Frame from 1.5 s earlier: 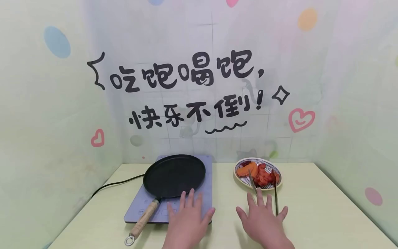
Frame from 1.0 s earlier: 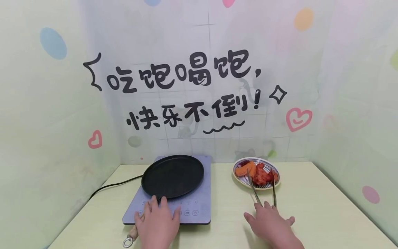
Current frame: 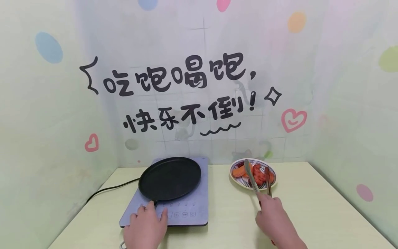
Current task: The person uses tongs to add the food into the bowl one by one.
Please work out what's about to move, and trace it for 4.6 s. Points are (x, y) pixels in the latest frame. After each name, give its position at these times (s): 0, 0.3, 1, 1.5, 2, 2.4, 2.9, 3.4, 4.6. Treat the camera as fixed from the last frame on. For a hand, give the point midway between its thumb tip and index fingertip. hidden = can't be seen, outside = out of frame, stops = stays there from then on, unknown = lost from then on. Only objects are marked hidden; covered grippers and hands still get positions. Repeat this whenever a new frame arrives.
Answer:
metal tongs with red handles: (262, 189) (263, 181) (267, 177) (254, 195) (256, 189) (252, 188) (255, 189) (253, 183) (213, 194)
striped orange salmon slice: (239, 172) (239, 172) (239, 172) (239, 172) (239, 172) (239, 172) (238, 173) (235, 163) (190, 171)
left hand: (154, 208) (152, 208) (150, 207) (150, 208) (151, 208) (150, 207) (143, 211) stops
right hand: (252, 202) (259, 190) (266, 184) (253, 202) (252, 196) (248, 196) (252, 197) (249, 192) (211, 204)

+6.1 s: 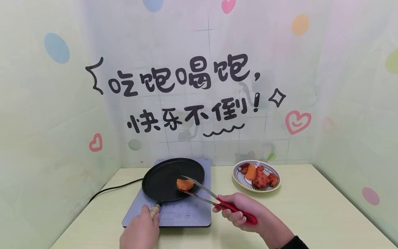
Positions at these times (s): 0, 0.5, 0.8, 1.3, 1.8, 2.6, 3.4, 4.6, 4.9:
metal tongs with red handles: (213, 199) (214, 198) (212, 195) (220, 188) (222, 186) (242, 166) (284, 168) (280, 184) (280, 184)
striped orange salmon slice: (185, 184) (188, 180) (182, 180) (190, 175) stops
right hand: (211, 204) (213, 203) (216, 199) (224, 192) (223, 190) (241, 171) (278, 179) (278, 192) (278, 194)

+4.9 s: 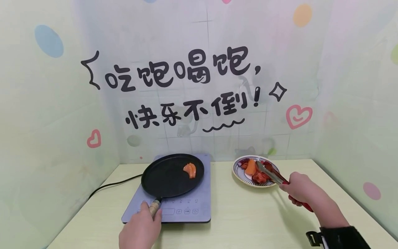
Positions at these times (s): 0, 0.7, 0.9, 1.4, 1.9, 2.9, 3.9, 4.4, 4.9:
metal tongs with red handles: (280, 180) (282, 178) (284, 177) (284, 174) (282, 171) (272, 168) (258, 172) (251, 173) (237, 176)
red chicken wing: (261, 174) (262, 172) (262, 171) (261, 167) (259, 161) (247, 156) (232, 160) (224, 161) (212, 166)
right hand: (278, 190) (280, 188) (281, 187) (281, 185) (280, 183) (269, 182) (254, 183) (249, 187) (236, 191)

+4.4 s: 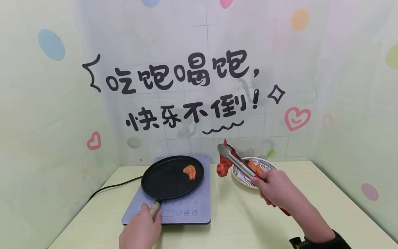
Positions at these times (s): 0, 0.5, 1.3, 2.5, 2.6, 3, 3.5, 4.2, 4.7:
metal tongs with red handles: (250, 174) (237, 177) (229, 182) (209, 183) (209, 183) (204, 186) (201, 187) (198, 192) (199, 192)
red chicken wing: (224, 163) (212, 167) (204, 172) (186, 176) (185, 177) (184, 179) (180, 180) (172, 183) (172, 183)
right hand: (248, 188) (236, 192) (227, 196) (208, 197) (207, 197) (205, 201) (199, 202) (197, 207) (199, 206)

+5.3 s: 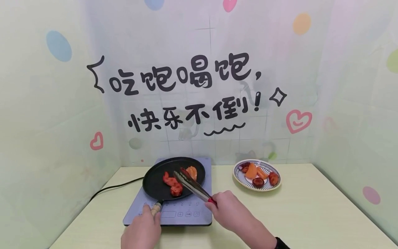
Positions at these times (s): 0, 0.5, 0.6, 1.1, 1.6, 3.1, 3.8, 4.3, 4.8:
metal tongs with red handles: (204, 195) (221, 183) (223, 180) (243, 171) (261, 171) (280, 183) (282, 184) (281, 186) (278, 184)
right hand: (203, 209) (219, 197) (222, 194) (241, 186) (259, 184) (277, 190) (281, 191) (278, 192) (275, 190)

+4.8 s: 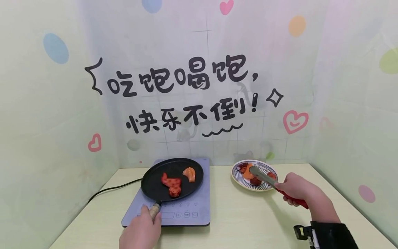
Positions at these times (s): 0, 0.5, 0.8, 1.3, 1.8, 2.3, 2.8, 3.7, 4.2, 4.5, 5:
metal tongs with red handles: (275, 184) (273, 185) (273, 184) (275, 182) (275, 176) (271, 173) (258, 169) (235, 165) (225, 163) (220, 163) (206, 167)
smooth orange salmon slice: (248, 172) (248, 172) (249, 171) (249, 168) (249, 160) (245, 153) (230, 147) (210, 140) (199, 136) (193, 138) (179, 150)
right hand: (272, 190) (269, 191) (270, 190) (271, 189) (271, 185) (266, 182) (255, 181) (232, 176) (223, 172) (219, 172) (208, 174)

